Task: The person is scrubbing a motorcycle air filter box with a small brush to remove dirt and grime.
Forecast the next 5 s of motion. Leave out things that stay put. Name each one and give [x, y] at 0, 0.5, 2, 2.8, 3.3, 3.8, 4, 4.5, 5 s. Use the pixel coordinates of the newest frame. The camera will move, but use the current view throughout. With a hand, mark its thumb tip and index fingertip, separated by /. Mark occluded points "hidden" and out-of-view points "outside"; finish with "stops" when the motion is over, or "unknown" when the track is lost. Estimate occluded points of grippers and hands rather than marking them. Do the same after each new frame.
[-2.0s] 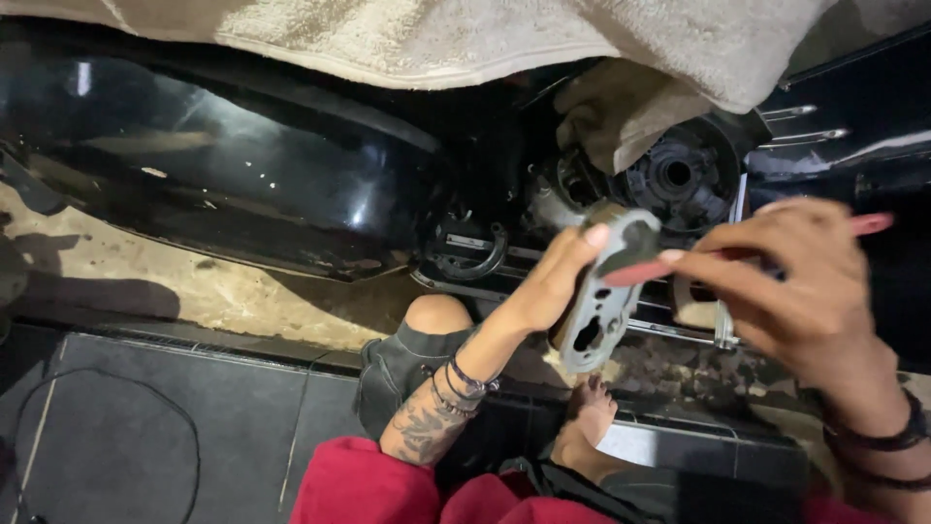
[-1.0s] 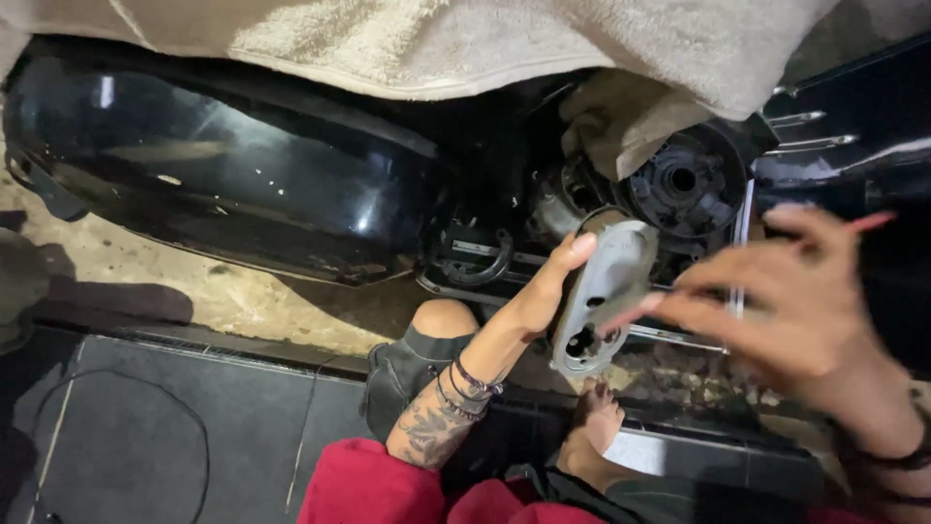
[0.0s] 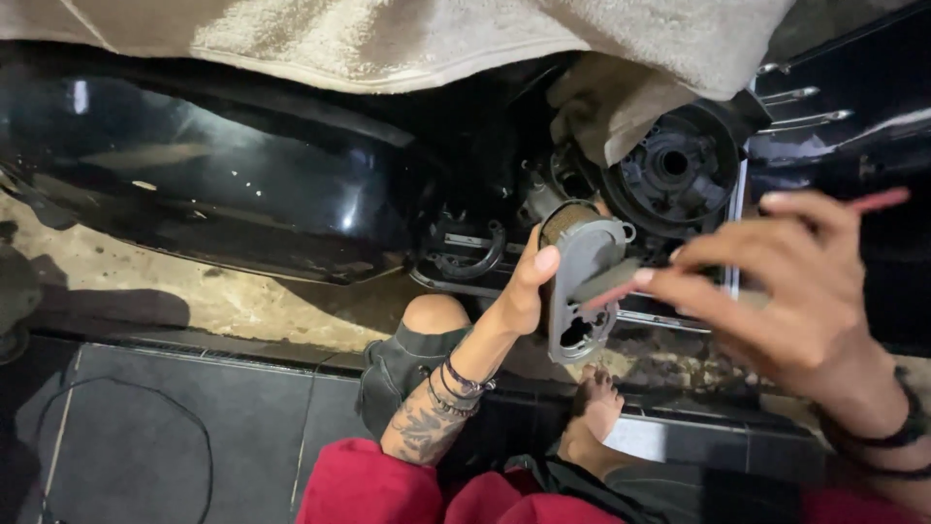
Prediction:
oval metal air filter: [585, 284] [593, 292] [587, 275] [557, 267] [564, 266] [561, 275] [564, 280] [583, 282] [597, 294]
small red-handled brush: [745, 247] [722, 270] [645, 300] [594, 301] [599, 299] [591, 308] [601, 285] [679, 270] [743, 232]
left hand: [553, 255]/[602, 221] [569, 271]/[621, 244] [575, 307]/[601, 235] [530, 302]/[588, 253] [544, 307]/[590, 257] [533, 309]/[594, 264] [543, 300]/[592, 253] [554, 291]/[626, 227] [577, 268]/[633, 209]
right hand: [677, 283]/[646, 285] [695, 284]/[662, 268] [621, 304]/[612, 263] [604, 307]/[595, 272] [605, 297]/[596, 266] [601, 306]/[588, 273] [605, 297]/[604, 272] [644, 247]/[638, 243] [644, 259]/[641, 252]

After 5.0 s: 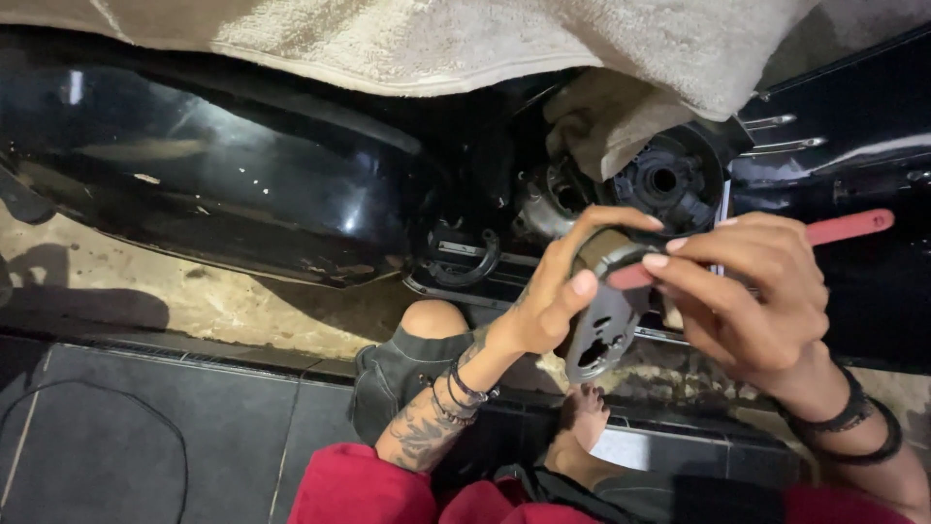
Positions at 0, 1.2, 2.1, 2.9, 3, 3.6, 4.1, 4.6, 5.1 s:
oval metal air filter: [607, 303] [602, 304] [612, 306] [605, 307] [612, 314] [601, 305] [602, 302] [558, 280] [571, 295]
small red-handled brush: [749, 249] [751, 280] [724, 307] [725, 321] [758, 297] [724, 322] [708, 291] [591, 328] [589, 316]
left hand: [590, 276]/[643, 222] [584, 281]/[636, 234] [597, 286]/[647, 242] [587, 279]/[646, 242] [597, 289]/[654, 247] [583, 281]/[643, 241] [584, 288]/[629, 230] [526, 305]/[537, 234] [558, 329]/[566, 250]
right hand: [651, 271]/[650, 264] [661, 286]/[654, 277] [651, 329]/[643, 309] [651, 344]/[637, 321] [667, 315]/[665, 294] [647, 341]/[635, 312] [650, 302]/[654, 283] [598, 331]/[604, 306] [597, 333]/[605, 302]

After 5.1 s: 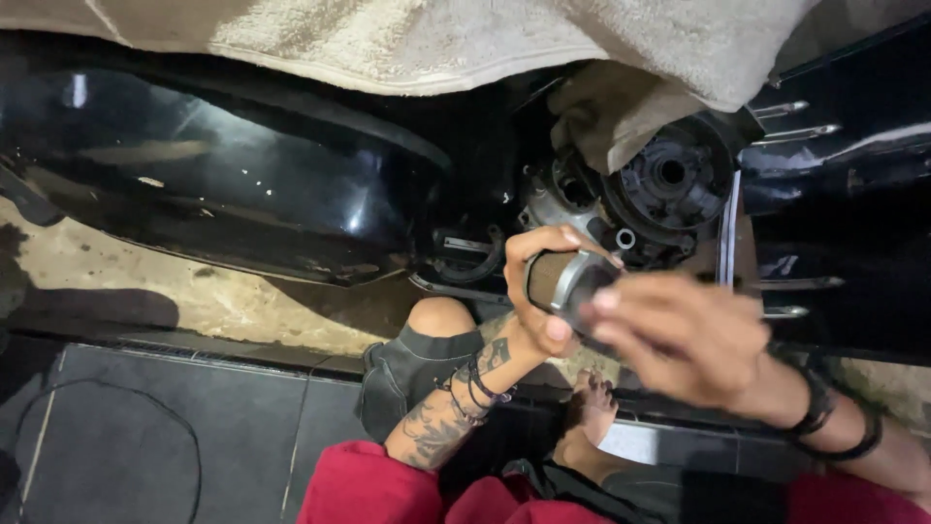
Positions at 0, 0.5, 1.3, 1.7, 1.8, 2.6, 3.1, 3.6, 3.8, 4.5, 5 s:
oval metal air filter: [575, 290] [579, 293] [598, 272] [597, 273] [581, 260] [568, 249] [557, 251] [610, 277] [623, 289] stops
small red-handled brush: [594, 310] [638, 293] [637, 306] [633, 288] [615, 301] [627, 310] [659, 309] [669, 284] [665, 271] [681, 274] [652, 342]
left hand: [562, 324]/[568, 243] [570, 324]/[574, 245] [594, 295]/[592, 220] [595, 292]/[596, 217] [570, 277]/[571, 206] [536, 233]/[551, 176] [507, 238]/[524, 181] [592, 251]/[609, 199] [620, 261]/[637, 212] [604, 254]/[636, 213] [607, 261]/[643, 220]
right hand: [603, 326]/[609, 296] [609, 317]/[617, 297] [621, 323]/[630, 296] [620, 311]/[633, 280] [613, 322]/[616, 287] [632, 329]/[619, 293] [641, 322]/[630, 289] [655, 290]/[655, 253] [649, 289]/[657, 259] [658, 291]/[654, 261] [639, 339]/[625, 306]

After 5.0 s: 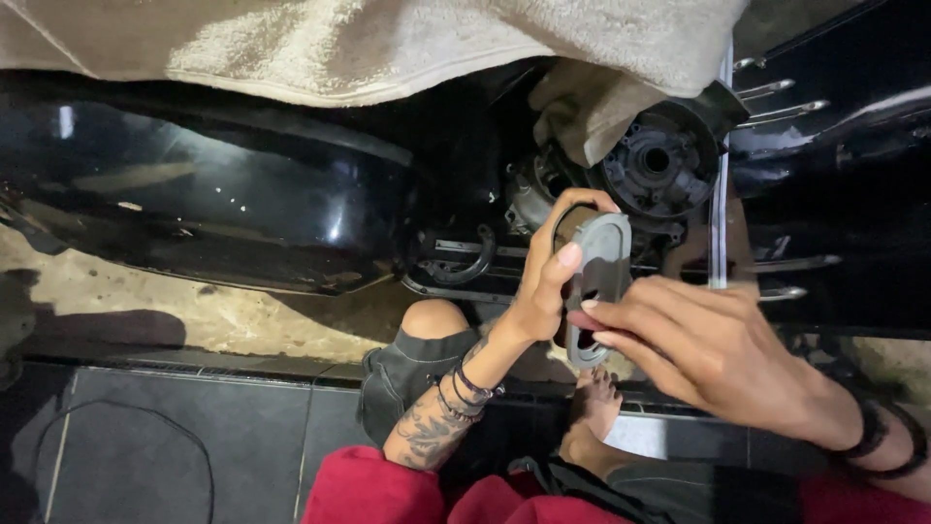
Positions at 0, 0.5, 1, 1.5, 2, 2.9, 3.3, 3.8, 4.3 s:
oval metal air filter: [594, 284] [594, 287] [595, 288] [570, 266] [549, 260] [584, 272] [587, 275] [585, 276] [569, 265]
small red-handled brush: [626, 333] [654, 283] [608, 304] [640, 289] [620, 277] [637, 266] [634, 273] [630, 270] [618, 272]
left hand: [575, 256]/[612, 212] [573, 258]/[611, 212] [573, 263]/[611, 215] [557, 273]/[561, 201] [543, 270]/[527, 198] [576, 275]/[584, 205] [577, 278]/[583, 208] [573, 274]/[579, 209] [541, 255]/[556, 196]
right hand: [614, 332]/[596, 300] [637, 290]/[628, 261] [623, 312]/[602, 287] [614, 298]/[616, 266] [600, 284]/[602, 255] [618, 285]/[616, 251] [621, 295]/[616, 257] [614, 293]/[612, 259] [600, 294]/[590, 260]

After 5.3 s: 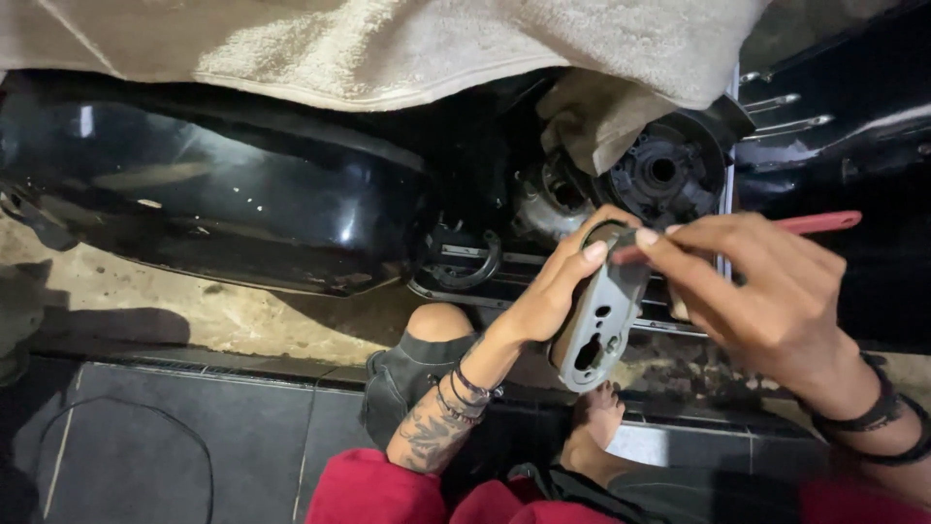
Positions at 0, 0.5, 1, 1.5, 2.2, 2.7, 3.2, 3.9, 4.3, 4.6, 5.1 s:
oval metal air filter: [601, 309] [591, 319] [596, 315] [590, 298] [572, 274] [570, 270] [571, 272] [560, 278] [560, 284] [565, 267] [598, 254]
small red-handled brush: [736, 236] [750, 201] [699, 258] [696, 267] [676, 281] [634, 275] [610, 303] [605, 283] [598, 310] [583, 315] [697, 353]
left hand: [598, 246]/[638, 238] [606, 253]/[647, 263] [602, 255]/[644, 255] [582, 239]/[628, 232] [536, 221]/[574, 190] [546, 271]/[552, 204] [554, 288]/[560, 218] [539, 296]/[544, 229] [546, 310]/[553, 233] [537, 260]/[554, 204] [515, 204]/[611, 204]
right hand: [665, 266]/[649, 241] [641, 278]/[624, 281] [612, 312]/[600, 320] [615, 323]/[597, 311] [620, 299]/[606, 280] [606, 272]/[609, 247] [598, 293]/[594, 267] [597, 284]/[600, 272] [605, 302]/[601, 289] [596, 327]/[587, 306] [623, 357]/[675, 299]

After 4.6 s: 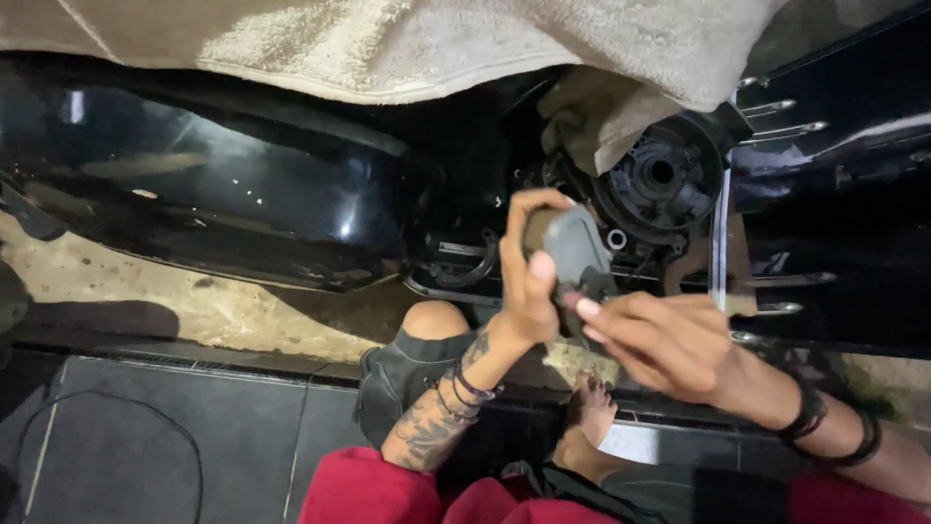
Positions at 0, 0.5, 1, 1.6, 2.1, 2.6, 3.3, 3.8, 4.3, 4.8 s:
oval metal air filter: [573, 266] [606, 253] [670, 304] [587, 275] [584, 285] [580, 278] [593, 236] [583, 235] [586, 238] [595, 249]
small red-handled brush: [589, 314] [704, 354] [786, 293] [765, 306] [756, 347] [751, 351] [696, 323] [676, 317] [682, 310] [697, 314]
left hand: [546, 258]/[561, 201] [522, 200]/[620, 202] [624, 371]/[681, 251] [612, 337]/[597, 233] [598, 344]/[589, 246] [594, 339]/[587, 236] [547, 236]/[592, 252] [537, 234]/[581, 222] [542, 232]/[589, 213] [545, 247]/[584, 236]
right hand: [601, 327]/[594, 306] [627, 357]/[685, 299] [704, 312]/[738, 253] [711, 323]/[689, 283] [717, 362]/[679, 314] [726, 373]/[678, 325] [653, 336]/[616, 303] [645, 335]/[601, 308] [665, 323]/[615, 285] [662, 317]/[618, 291]

